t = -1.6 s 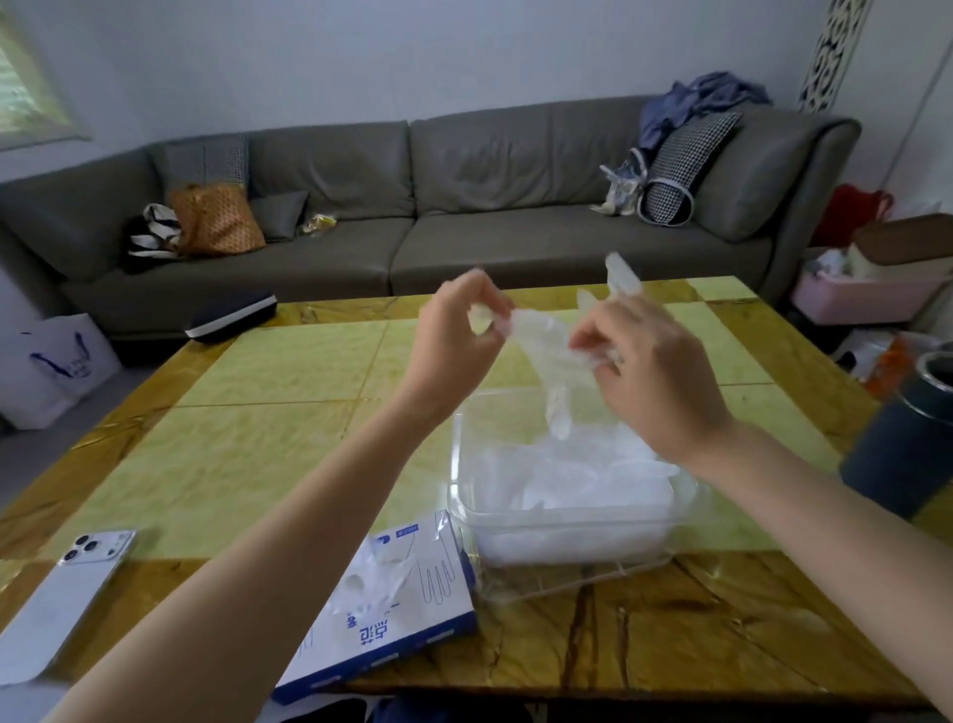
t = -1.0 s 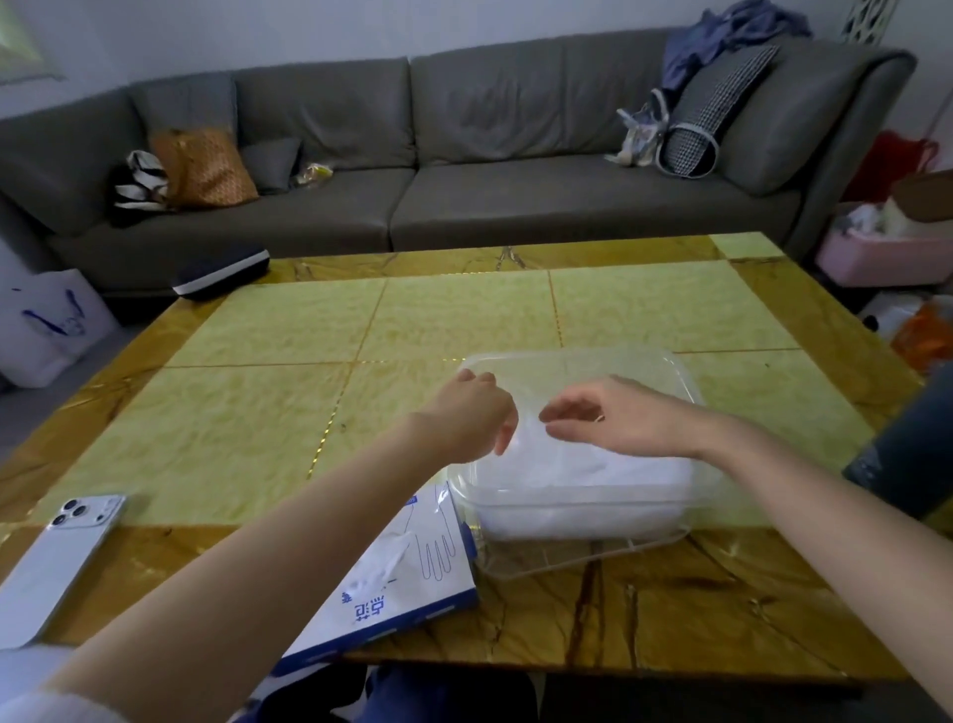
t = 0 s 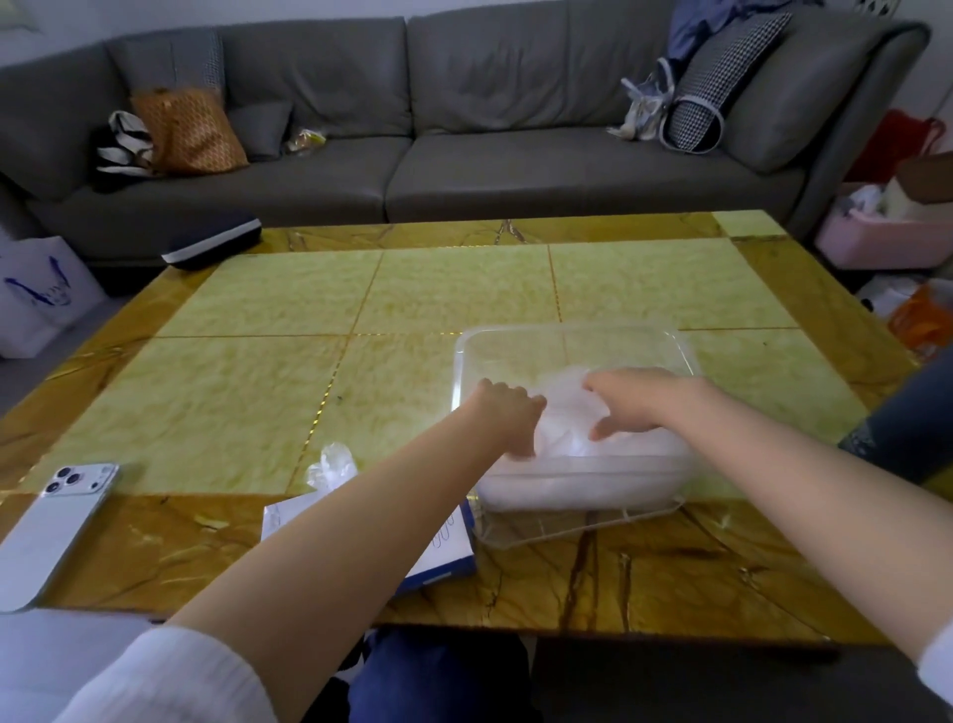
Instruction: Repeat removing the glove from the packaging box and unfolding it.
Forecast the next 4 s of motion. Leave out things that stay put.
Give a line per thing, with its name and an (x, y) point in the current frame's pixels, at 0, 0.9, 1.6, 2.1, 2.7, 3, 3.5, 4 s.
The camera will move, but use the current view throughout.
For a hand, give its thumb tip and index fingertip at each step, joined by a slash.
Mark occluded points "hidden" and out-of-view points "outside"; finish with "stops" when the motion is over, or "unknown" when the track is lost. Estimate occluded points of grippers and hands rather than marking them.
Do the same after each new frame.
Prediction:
clear disposable plastic glove: (332, 468) (361, 498) (384, 474) (442, 460) (454, 451) (431, 477) (441, 443) (511, 389)
left hand: (531, 434)/(537, 394) (342, 573)/(328, 522) (350, 575)/(323, 520) (402, 511)/(378, 445) (454, 442)/(460, 432) (464, 405)/(473, 409) (455, 371)/(471, 378) (425, 362)/(395, 312)
right hand: (587, 434)/(585, 387) (366, 588)/(371, 525) (417, 501)/(396, 507) (443, 456)/(455, 485) (536, 492)/(508, 472) (534, 507)/(503, 481) (442, 421)/(453, 384) (532, 339)/(552, 331)

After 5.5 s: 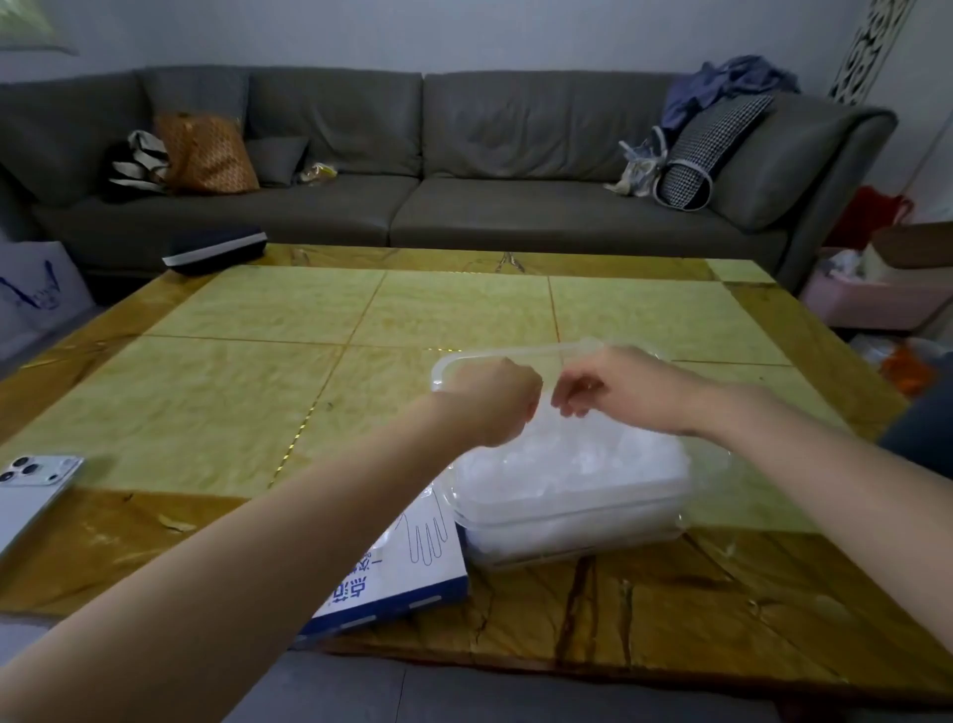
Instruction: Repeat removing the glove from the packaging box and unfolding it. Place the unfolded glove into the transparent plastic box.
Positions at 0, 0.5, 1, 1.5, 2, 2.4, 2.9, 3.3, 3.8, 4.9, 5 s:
clear disposable plastic glove: (554, 435) (553, 466) hidden hidden hidden hidden hidden hidden hidden hidden hidden
clear disposable plastic glove: hidden hidden hidden hidden (319, 561) (326, 546) (343, 485) (399, 431) (434, 541) (539, 438) (563, 427)
blue and white glove box: (380, 566) (380, 566) (380, 566) (351, 561) (359, 552) (358, 553) (368, 550) (360, 552) (359, 562) stops
left hand: (505, 399)/(526, 409) (489, 492)/(516, 438) (530, 409)/(535, 381) (319, 558)/(309, 509) (325, 580)/(303, 513) (328, 577)/(300, 508) (327, 578)/(304, 516) (321, 581)/(307, 517) (461, 441)/(448, 398) (498, 344)/(498, 357) (495, 335)/(496, 344)
right hand: (563, 395)/(546, 399) (598, 481)/(565, 447) (553, 393)/(528, 392) (348, 518)/(328, 503) (320, 541)/(334, 552) (344, 509)/(345, 518) (390, 383)/(380, 401) (464, 293)/(456, 313) (445, 412)/(423, 437) (597, 368)/(593, 372) (614, 351)/(608, 362)

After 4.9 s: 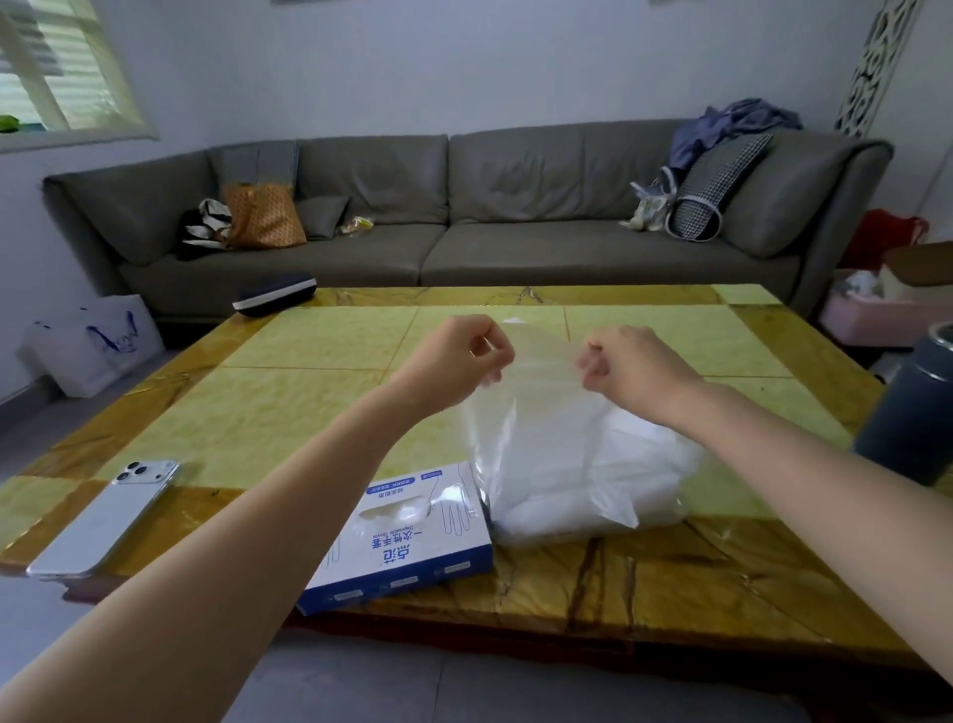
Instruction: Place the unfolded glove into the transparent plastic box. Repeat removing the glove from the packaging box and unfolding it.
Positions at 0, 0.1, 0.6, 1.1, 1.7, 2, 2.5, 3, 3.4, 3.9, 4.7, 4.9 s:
clear disposable plastic glove: (543, 425) (564, 417) (550, 271) (562, 417) (563, 458) (567, 455) hidden hidden hidden hidden hidden hidden
clear disposable plastic glove: hidden hidden hidden hidden hidden hidden hidden hidden (377, 525) (388, 506) (417, 432) (420, 473)
left hand: (509, 351)/(508, 359) (507, 345)/(508, 351) (508, 303)/(503, 318) (517, 442)/(502, 455) (521, 491)/(533, 440) (513, 489)/(535, 442) (459, 407)/(468, 389) (379, 543)/(369, 498) (382, 545)/(363, 491) (382, 545)/(362, 488) (352, 421)/(350, 396) (461, 415)/(449, 393)
right hand: (590, 371)/(586, 373) (604, 357)/(598, 365) (651, 276)/(623, 273) (583, 454)/(573, 455) (606, 475)/(578, 447) (608, 468)/(582, 443) (502, 406)/(484, 386) (392, 533)/(389, 508) (392, 500)/(399, 517) (403, 496)/(409, 505) (442, 387)/(469, 391) (428, 405)/(440, 404)

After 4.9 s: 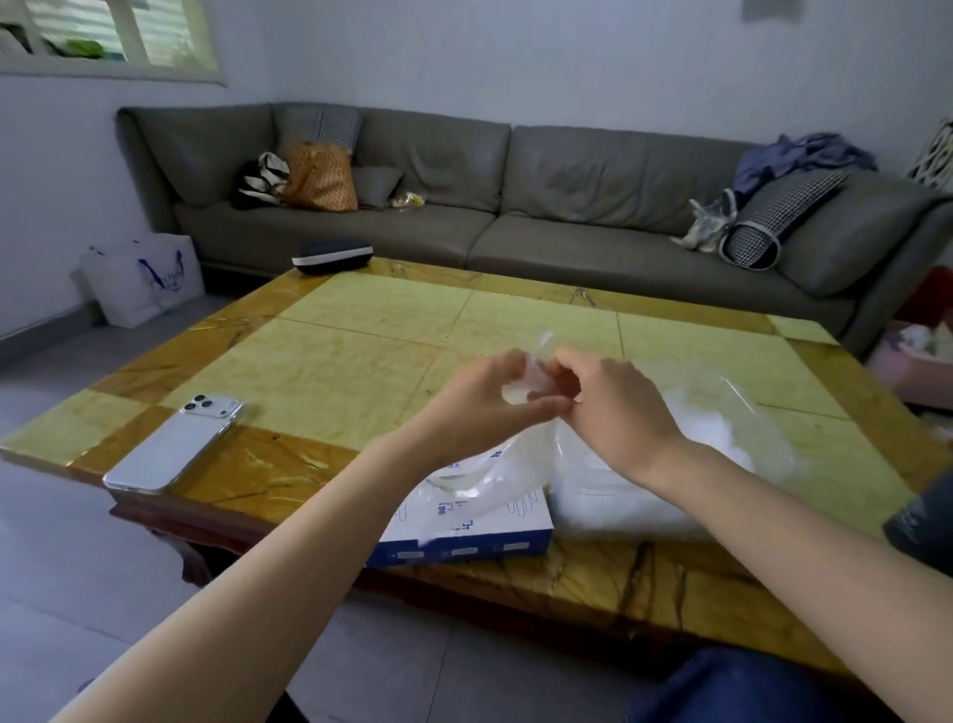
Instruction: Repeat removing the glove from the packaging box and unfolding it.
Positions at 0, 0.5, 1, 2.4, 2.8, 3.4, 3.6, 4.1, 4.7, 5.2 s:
clear disposable plastic glove: (514, 447) (520, 445) (526, 422) (648, 357) (633, 426) (622, 457) (622, 463) hidden hidden hidden
left hand: (567, 398)/(549, 376) (528, 348)/(549, 338) (489, 398)/(498, 387) (598, 403)/(608, 407) (567, 440)/(589, 463) (593, 456)/(594, 448) (580, 491)/(592, 443) (629, 430)/(631, 407) (448, 501)/(439, 465) (446, 499)/(434, 463)
right hand: (531, 384)/(542, 385) (554, 367)/(554, 398) (586, 359)/(581, 367) (735, 381)/(691, 374) (701, 467)/(655, 465) (653, 469)/(626, 446) (659, 475)/(634, 447) (651, 429)/(633, 421) (484, 462)/(458, 463) (447, 482)/(441, 493)

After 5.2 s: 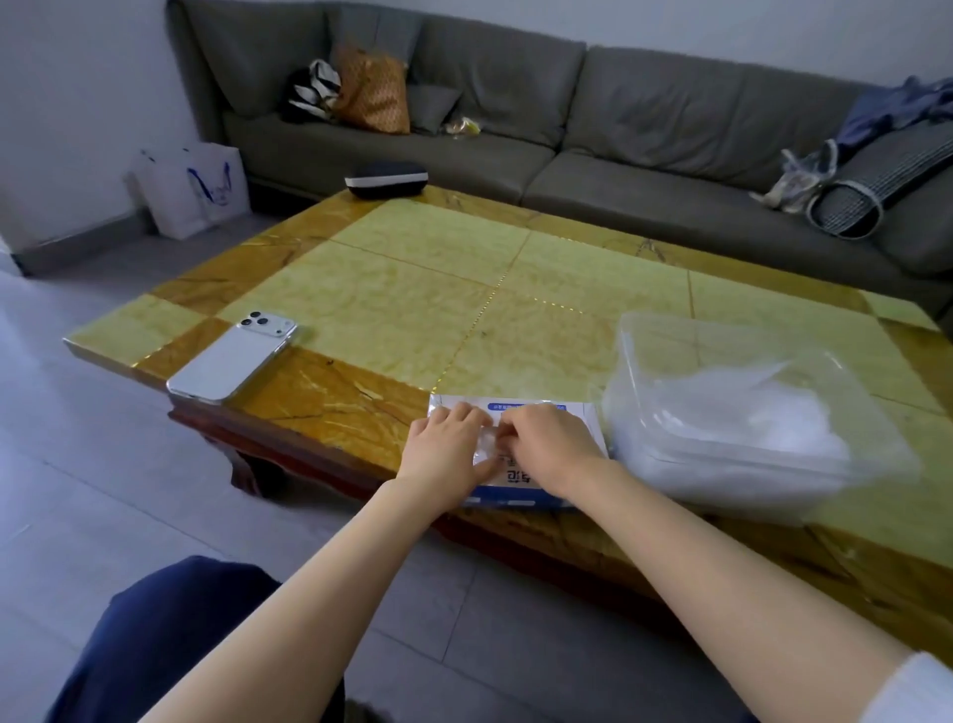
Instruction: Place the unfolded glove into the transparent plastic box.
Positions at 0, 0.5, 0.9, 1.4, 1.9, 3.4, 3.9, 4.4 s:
clear disposable plastic glove: hidden hidden (509, 426) (516, 430) (523, 405) (528, 417) (535, 408) (548, 394)
left hand: (505, 447)/(494, 408) (500, 445)/(493, 399) (508, 452)/(490, 397) (508, 457)/(503, 407) (504, 460)/(488, 406) (505, 466)/(490, 398) (526, 426)/(517, 395) (545, 398)/(534, 392)
right hand: (507, 429)/(499, 440) (495, 434)/(488, 444) (540, 394)/(538, 408) (525, 435)/(533, 414) (556, 376)/(560, 355) (560, 395)/(564, 389) (559, 418)/(546, 426) (549, 395)/(539, 400)

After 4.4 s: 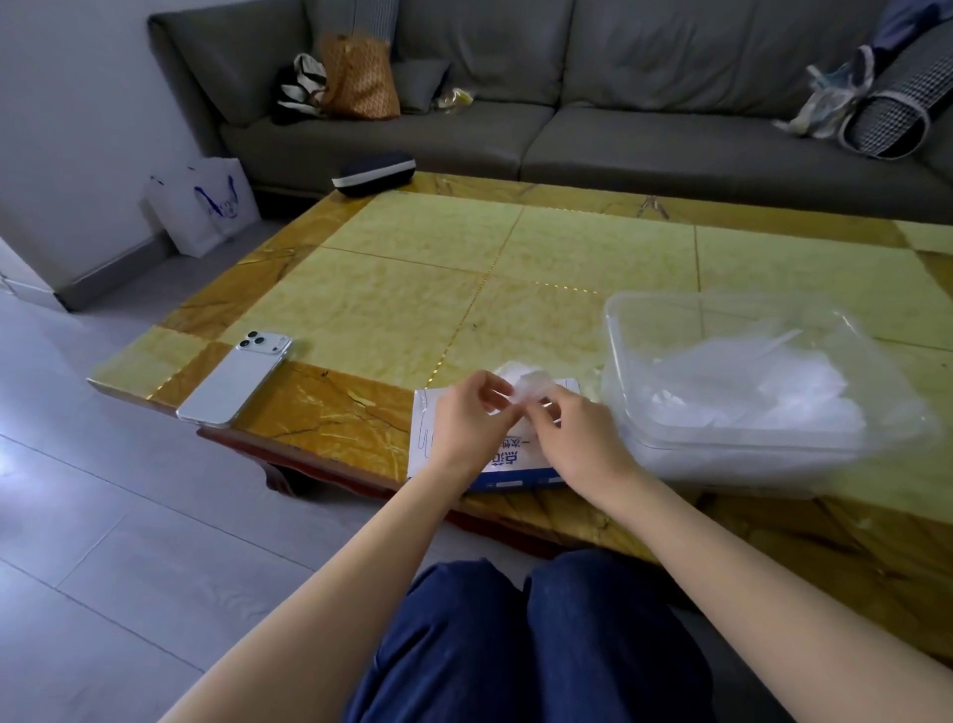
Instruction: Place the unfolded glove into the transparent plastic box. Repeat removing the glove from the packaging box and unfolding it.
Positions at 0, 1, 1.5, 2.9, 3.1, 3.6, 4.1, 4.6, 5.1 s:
clear disposable plastic glove: (524, 391) (523, 398) (548, 419) (550, 356) (567, 320) (582, 369) (666, 314) (772, 265) (758, 315)
blue and white glove box: (491, 440) (491, 440) (491, 440) (507, 424) (507, 425) (502, 431) stops
left hand: (522, 396)/(510, 390) (501, 406)/(500, 405) (535, 403)/(522, 409) (526, 459)/(506, 401) (526, 457)/(505, 403) (565, 334)/(553, 236) (676, 252)/(654, 253) (797, 181)/(782, 176) (697, 354)/(701, 364)
right hand: (524, 393)/(519, 397) (565, 375)/(566, 383) (566, 378)/(567, 382) (610, 282)/(606, 287) (652, 226)/(642, 235) (639, 291)/(625, 284) (771, 306)/(774, 256) (812, 234)/(835, 231) (843, 347)/(776, 350)

